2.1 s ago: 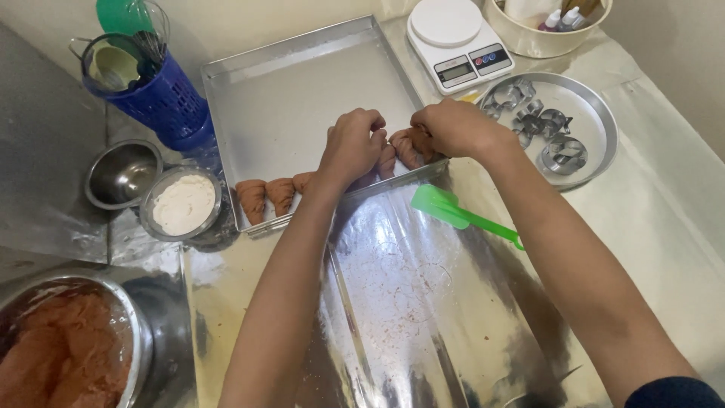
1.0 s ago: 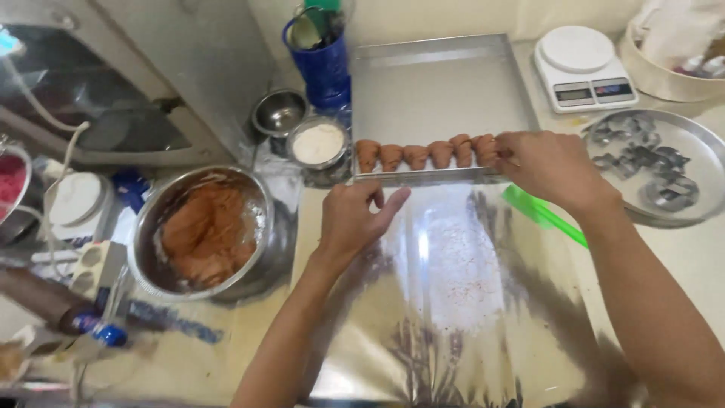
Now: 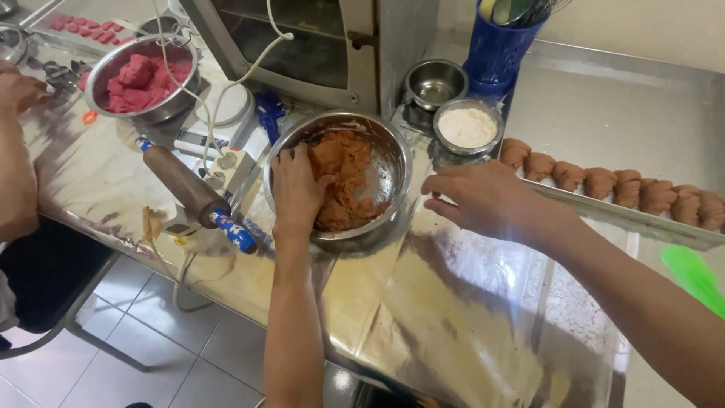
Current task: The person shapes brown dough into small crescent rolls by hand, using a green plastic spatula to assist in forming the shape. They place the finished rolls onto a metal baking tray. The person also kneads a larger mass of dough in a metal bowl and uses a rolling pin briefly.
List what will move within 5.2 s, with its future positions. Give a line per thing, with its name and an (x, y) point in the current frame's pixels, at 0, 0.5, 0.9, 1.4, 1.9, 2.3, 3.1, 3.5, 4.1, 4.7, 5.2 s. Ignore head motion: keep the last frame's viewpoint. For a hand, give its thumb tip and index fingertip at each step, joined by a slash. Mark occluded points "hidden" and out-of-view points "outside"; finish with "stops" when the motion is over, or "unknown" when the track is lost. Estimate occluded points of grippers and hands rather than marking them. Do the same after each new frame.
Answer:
left hand: (331, 179)/(302, 148) (331, 170)/(296, 142) (323, 149)/(302, 141) (333, 162)/(318, 129) (290, 155)/(306, 139) (314, 174)/(312, 144) (325, 162)/(315, 159) (330, 165)/(321, 151) (331, 164)/(325, 168) (318, 171)/(333, 154) (317, 174)/(325, 167)
right hand: (427, 206)/(436, 199) (361, 213)/(331, 205) (346, 223)/(350, 219) (362, 169)/(357, 153) (364, 188)/(333, 156) (382, 199)/(368, 185) (391, 169)/(372, 153) (388, 170)/(370, 156) (384, 168)/(369, 161) stops

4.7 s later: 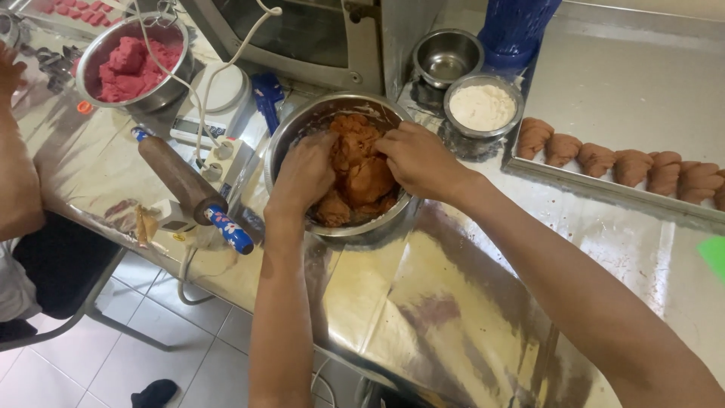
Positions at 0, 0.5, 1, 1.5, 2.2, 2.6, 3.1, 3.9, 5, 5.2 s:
left hand: (321, 160)/(337, 142) (321, 163)/(329, 155) (323, 161)/(333, 150) (320, 167)/(319, 165) (341, 150)/(324, 168) (337, 150)/(326, 155) (338, 184)/(321, 181) (337, 180)/(322, 188) (319, 173)/(318, 170) (292, 144)/(303, 140)
right hand: (390, 156)/(376, 151) (390, 154)/(377, 150) (388, 157)/(377, 151) (389, 159)/(378, 153) (390, 160)/(378, 152) (387, 159)/(378, 152) (389, 156)/(380, 152) (387, 159)/(384, 159) (379, 146)/(372, 144) (349, 134)/(349, 142)

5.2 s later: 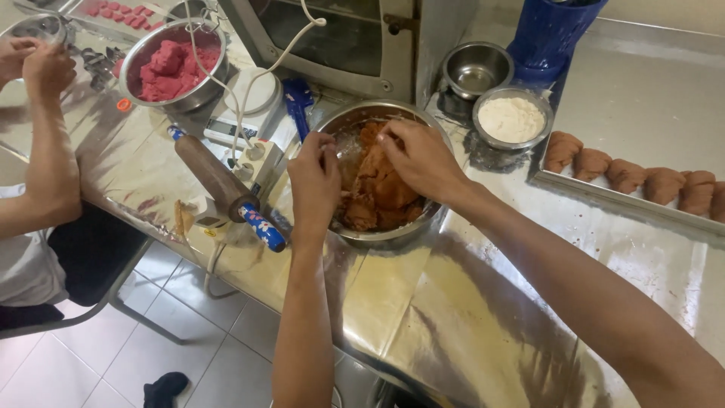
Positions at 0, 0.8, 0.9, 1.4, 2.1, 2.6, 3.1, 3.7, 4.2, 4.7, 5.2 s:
large mass of brown dough: (381, 184) (398, 178) (394, 177) (387, 178) (387, 177) (388, 176) (415, 142) (395, 178) (388, 177) (391, 181) (392, 183)
small lump of brown dough: hidden (476, 188) (493, 203) (551, 284) (583, 294) (583, 294) (583, 294) (593, 286) (568, 276) (571, 288) hidden
left hand: (326, 147)/(336, 143) (364, 152)/(365, 155) (349, 184)/(349, 186) (336, 192)/(339, 189) (333, 189)/(336, 191) (341, 184)/(346, 179) (477, 185)/(489, 163) (384, 150)/(380, 138) (375, 161)/(372, 144) (401, 161)/(367, 142) (379, 146)/(371, 144)
right hand: (381, 139)/(379, 148) (438, 139)/(445, 171) (452, 174)/(459, 198) (531, 293)/(539, 267) (469, 242)/(470, 226) (458, 225)/(461, 217) (528, 135)/(464, 172) (569, 244)/(572, 261) (544, 291)/(546, 248) (437, 184)/(439, 173) (418, 171)/(421, 171)

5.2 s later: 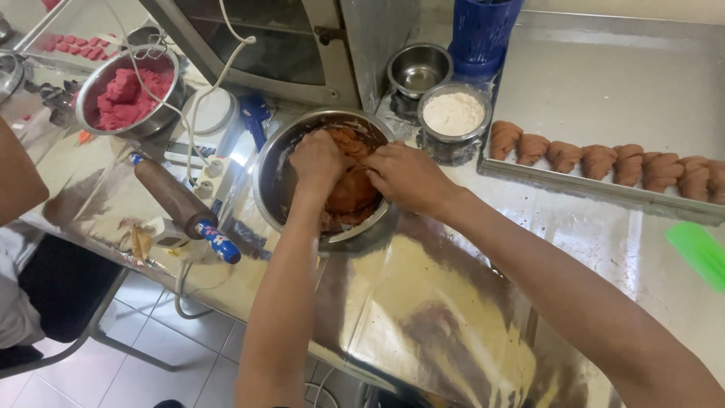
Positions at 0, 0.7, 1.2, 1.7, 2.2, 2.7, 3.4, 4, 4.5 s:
left hand: (332, 152)/(325, 151) (360, 162)/(316, 143) (365, 157)/(328, 142) (353, 154)/(326, 147) (338, 156)/(326, 138) (341, 151)/(331, 140) (340, 161)/(335, 148) (339, 168)/(333, 155) (326, 167)/(330, 156)

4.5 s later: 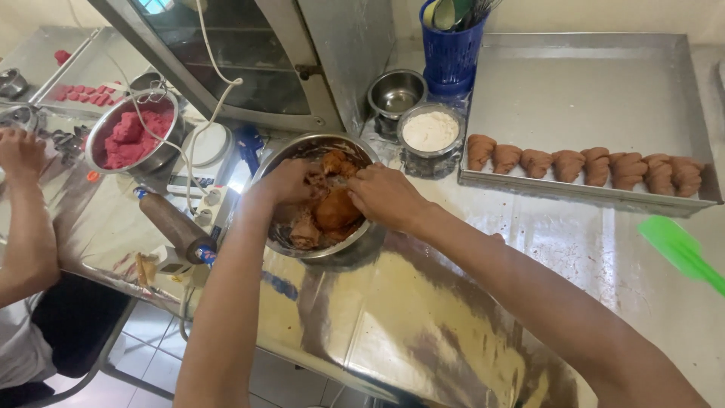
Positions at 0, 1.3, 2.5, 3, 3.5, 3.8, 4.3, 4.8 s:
left hand: (315, 187)/(318, 178) (312, 188)/(314, 178) (520, 272)/(524, 251) (531, 283)/(521, 269) (405, 176)/(410, 169) (336, 168)/(318, 156) (337, 171)/(323, 162) (335, 167)/(326, 154)
right hand: (350, 192)/(354, 191) (349, 195)/(353, 192) (551, 198)/(543, 206) (554, 210)/(545, 216) (519, 200)/(512, 212) (487, 206)/(487, 217) (469, 208)/(467, 218) (467, 216)/(462, 219)

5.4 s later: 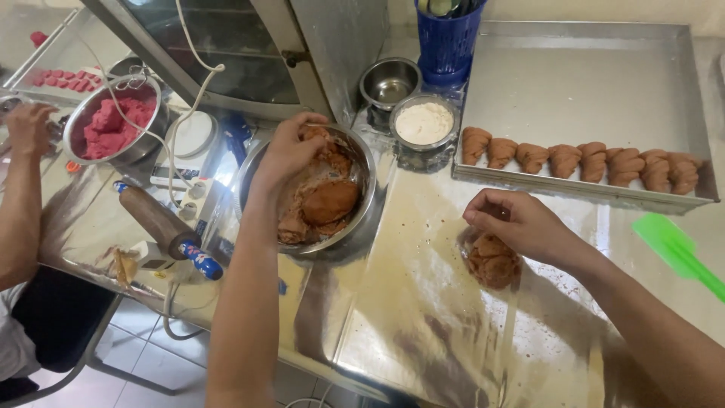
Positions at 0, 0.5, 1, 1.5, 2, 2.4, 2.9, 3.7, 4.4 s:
large mass of brown dough: (323, 201) (323, 201) (323, 201) (323, 201) (331, 196) (337, 195) (337, 196) (330, 197) (334, 203)
small lump of brown dough: (493, 260) (493, 260) (513, 268) (511, 265) (488, 275) hidden hidden hidden (511, 271)
left hand: (328, 145)/(335, 125) (487, 215)/(496, 220) (532, 280)/(536, 250) (480, 228)/(504, 207) (313, 158)/(318, 158) (350, 169)/(325, 149) (341, 165)/(329, 157) (335, 154)/(330, 153) (515, 280)/(516, 263)
right hand: (469, 217)/(465, 222) (511, 214)/(511, 220) (556, 223)/(551, 228) (548, 211)/(541, 216) (456, 230)/(458, 231) (450, 249)/(457, 237) (450, 257)/(454, 241) (452, 260)/(458, 244) (557, 199)/(529, 212)

